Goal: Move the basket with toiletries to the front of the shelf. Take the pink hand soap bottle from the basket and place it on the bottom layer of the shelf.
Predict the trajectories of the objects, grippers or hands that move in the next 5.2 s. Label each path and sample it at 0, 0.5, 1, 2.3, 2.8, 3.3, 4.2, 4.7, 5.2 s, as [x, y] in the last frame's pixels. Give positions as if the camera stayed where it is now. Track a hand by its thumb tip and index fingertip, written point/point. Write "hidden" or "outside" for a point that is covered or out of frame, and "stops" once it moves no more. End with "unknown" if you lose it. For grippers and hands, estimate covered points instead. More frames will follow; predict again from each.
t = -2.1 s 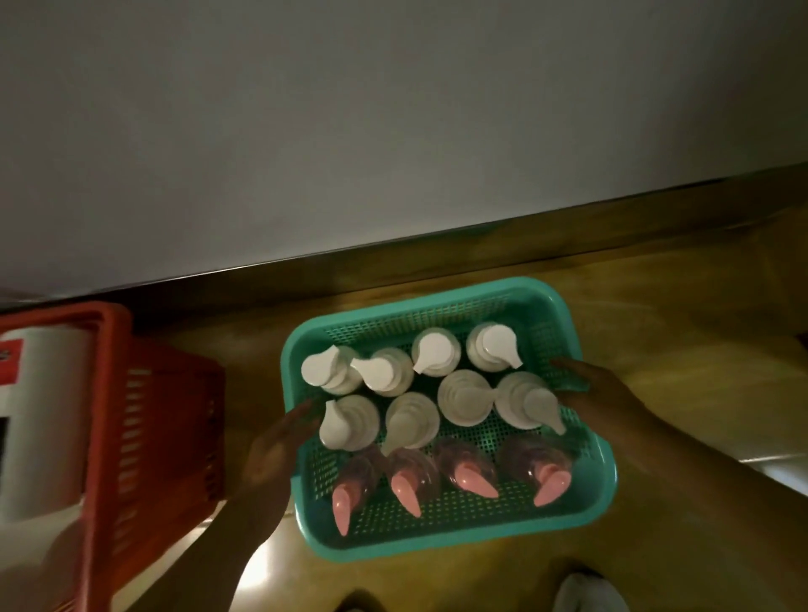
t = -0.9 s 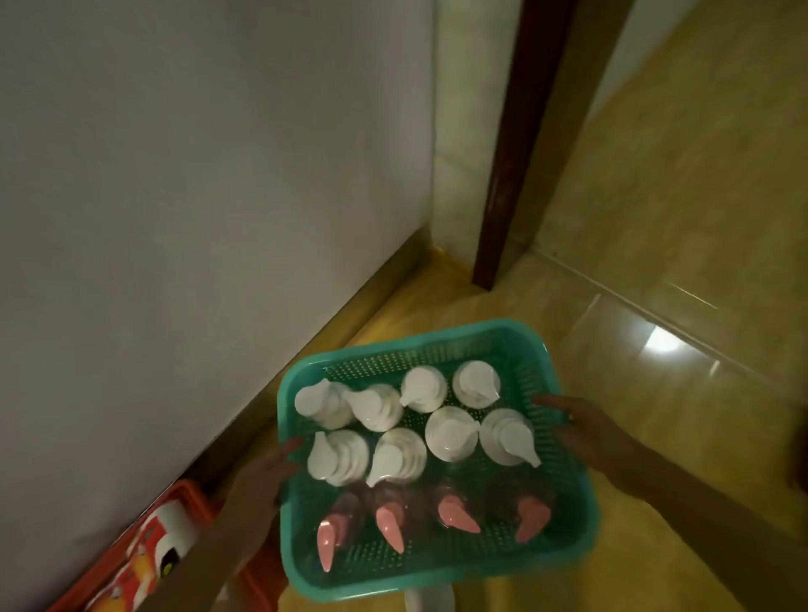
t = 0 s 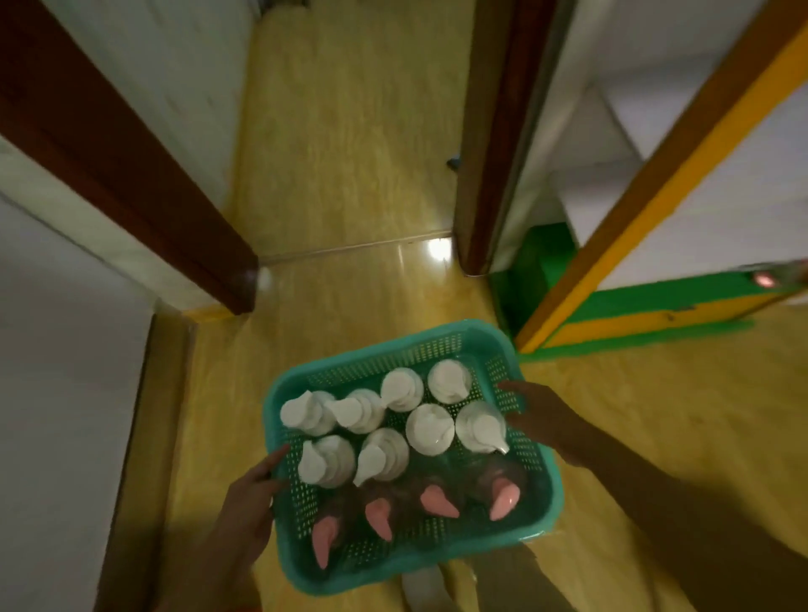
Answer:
green plastic basket: [412, 459] [610, 507] [717, 475] [804, 406] [681, 413] [653, 407] [659, 411] stops
pink hand soap bottle: [497, 486] [730, 566] outside outside [745, 425] [700, 420] [704, 426] stops
pink hand soap bottle: [434, 493] [645, 550] [760, 522] outside [705, 428] [672, 421] [683, 428] stops
pink hand soap bottle: [381, 509] [564, 548] [674, 527] [793, 460] [664, 442] [639, 430] stops
pink hand soap bottle: [330, 527] [500, 557] [612, 538] [750, 477] [630, 453] [615, 438] stops
white pump bottle with blue label: [481, 428] [654, 473] [741, 452] outside [705, 400] [668, 398] [661, 390] stops
white pump bottle with blue label: [431, 429] [595, 463] [682, 445] [769, 400] [669, 401] [641, 398] [635, 391] stops
white pump bottle with blue label: [383, 456] [573, 487] [674, 465] [777, 409] [658, 410] [637, 405] stops
white pump bottle with blue label: [327, 462] [499, 479] [599, 461] [721, 420] [617, 415] [606, 408] stops
left hand: [291, 485]/[291, 445] [465, 497]/[458, 448] [579, 487]/[571, 438] [698, 443]/[669, 408] [613, 418]/[605, 398] [591, 411]/[593, 398] [659, 393]/[662, 382] [728, 374]/[731, 362] [684, 429]/[680, 414]
right hand: [505, 419]/[499, 384] [740, 479]/[714, 424] outside/[798, 398] outside unknown

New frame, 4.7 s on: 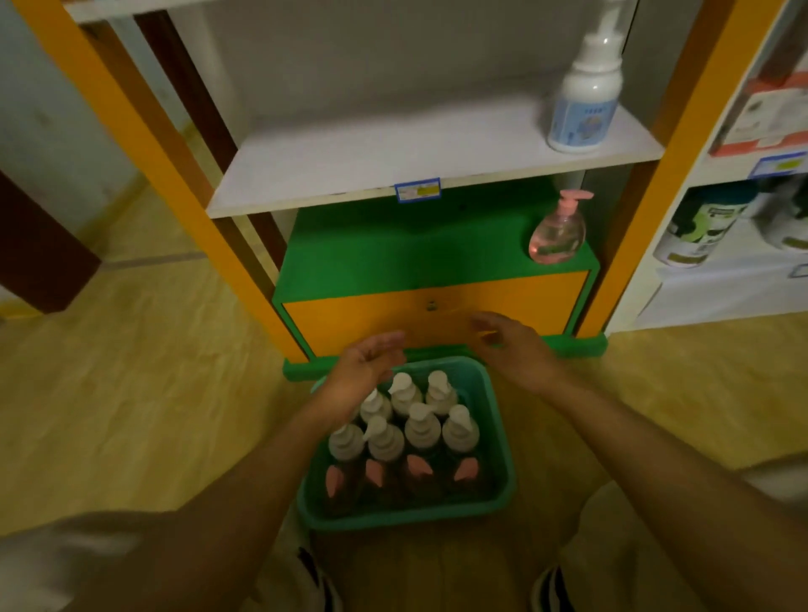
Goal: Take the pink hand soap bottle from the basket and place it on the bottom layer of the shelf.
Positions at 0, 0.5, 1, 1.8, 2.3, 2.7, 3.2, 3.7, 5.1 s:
pink hand soap bottle: [465, 476] [465, 476] [465, 470] [475, 418] [478, 268] [489, 258] [493, 236] [491, 237] [497, 233]
pink hand soap bottle: [420, 473] [420, 473] [423, 471] [413, 424] [408, 286] [409, 280] [406, 286] [403, 288] [400, 270]
left hand: [401, 352]/[408, 333] [421, 471]/[432, 449] [421, 476]/[425, 450] [420, 429]/[412, 405] [412, 290]/[409, 262] [424, 272]/[422, 249] [417, 276]/[419, 260] [414, 279]/[418, 257] [375, 269]/[371, 231]
right hand: [469, 340]/[469, 313] [480, 444]/[471, 432] [460, 482]/[458, 456] [472, 424]/[478, 412] [481, 276]/[475, 253] [492, 252]/[493, 228] [496, 230]/[493, 202] [497, 231]/[497, 198] [393, 268]/[398, 248]

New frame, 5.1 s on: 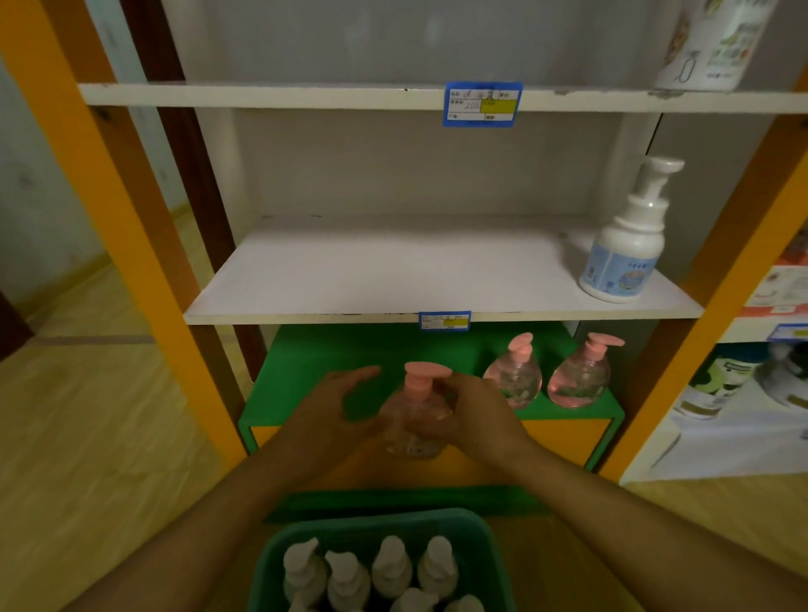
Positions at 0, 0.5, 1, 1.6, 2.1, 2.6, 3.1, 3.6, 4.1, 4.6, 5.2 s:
pink hand soap bottle: [415, 415] [436, 376] [440, 387] [440, 384] [443, 384] stops
pink hand soap bottle: outside outside outside outside outside outside outside outside outside outside [377, 418]
pink hand soap bottle: outside outside outside outside outside outside outside outside outside outside [291, 456]
left hand: [390, 417]/[387, 366] [373, 441]/[386, 423] [377, 450]/[390, 427] [380, 463]/[396, 441] [382, 451]/[396, 434] [365, 434]/[382, 417] [371, 513]/[386, 499] outside outside outside [300, 421]/[312, 391]
right hand: [410, 415]/[415, 386] [424, 375]/[440, 357] [415, 373]/[448, 358] [434, 362]/[443, 346] [435, 362]/[442, 348] [448, 364]/[469, 338] [432, 490]/[424, 466] outside outside outside [394, 379]/[380, 367]

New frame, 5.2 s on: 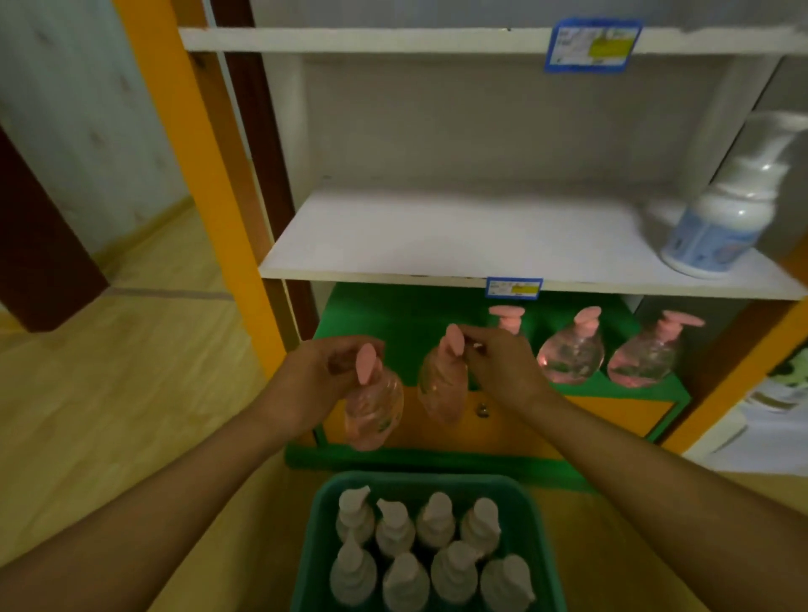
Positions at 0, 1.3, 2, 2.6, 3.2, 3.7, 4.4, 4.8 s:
pink hand soap bottle: [444, 379] [430, 347] [427, 346] [435, 343] stops
pink hand soap bottle: [372, 405] [358, 412] [358, 407] [367, 399] [360, 342] [366, 343] [359, 333] [359, 333]
left hand: [370, 375]/[381, 349] [356, 376]/[368, 355] [356, 374]/[370, 349] [368, 368]/[384, 338] [319, 361]/[332, 344] [329, 363]/[341, 353] [382, 379]/[394, 350] [442, 497]/[450, 470]
right hand: [459, 343]/[444, 331] [426, 341]/[428, 309] [425, 345]/[430, 296] [354, 394]/[356, 365] [355, 324]/[360, 320] [356, 336]/[361, 319] [413, 377]/[404, 346] [479, 483]/[475, 453]

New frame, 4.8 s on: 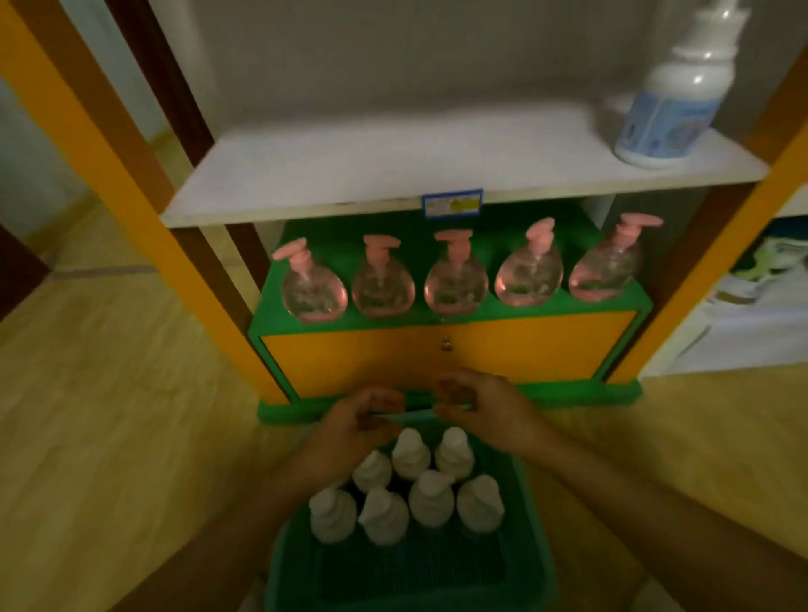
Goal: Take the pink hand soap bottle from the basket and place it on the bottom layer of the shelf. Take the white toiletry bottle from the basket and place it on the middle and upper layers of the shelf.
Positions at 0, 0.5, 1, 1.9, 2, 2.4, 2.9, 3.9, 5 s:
white pump bottle with blue label: [480, 505] [480, 505] [481, 498] [568, 290] [575, 229] [548, 115] [563, 118] [569, 112] [569, 112]
white pump bottle with blue label: [432, 498] [432, 498] [435, 497] [452, 316] [444, 290] [400, 280] [399, 276] [400, 271] [421, 151]
left hand: [396, 427]/[403, 401] [432, 502]/[436, 455] [433, 488]/[433, 462] [444, 233]/[457, 177] [437, 203]/[444, 144] [396, 174]/[393, 111] [386, 175]/[385, 112] [389, 169]/[388, 106] [316, 94]/[317, 42]
right hand: [435, 409]/[430, 381] [482, 515]/[479, 470] [474, 500]/[476, 471] [606, 203]/[593, 186] [634, 101]/[623, 83] outside outside outside [398, 63]/[418, 43]

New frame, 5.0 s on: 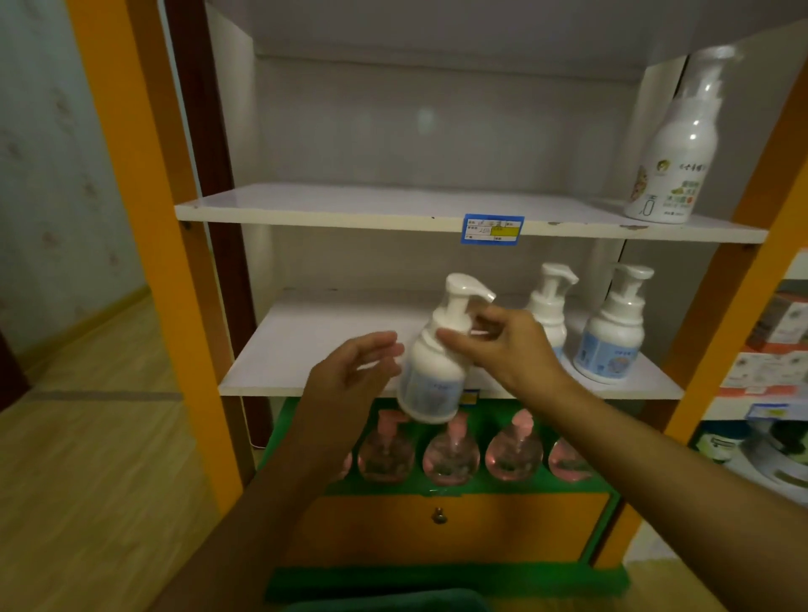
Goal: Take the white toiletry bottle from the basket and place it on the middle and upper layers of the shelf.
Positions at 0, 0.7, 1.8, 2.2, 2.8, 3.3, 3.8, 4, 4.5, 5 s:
white pump bottle with blue label: [437, 361] [467, 334] stops
white pump bottle with blue label: hidden hidden hidden outside outside outside [447, 545] [448, 444] [381, 328] [380, 330]
white pump bottle with blue label: outside outside outside outside outside outside [349, 512] [344, 421] [319, 396] [304, 400]
left hand: [391, 355]/[397, 330] [366, 381]/[388, 366] [375, 392]/[384, 362] [345, 553]/[349, 518] outside outside [334, 465]/[353, 436] [315, 351]/[341, 335] [301, 318]/[322, 307] [299, 327]/[314, 313]
right hand: [439, 335]/[448, 314] [463, 305]/[474, 286] [477, 382]/[476, 339] [418, 527]/[408, 490] outside outside [433, 487]/[424, 449] [445, 372]/[442, 349] [376, 278]/[389, 269] [380, 286]/[397, 272]

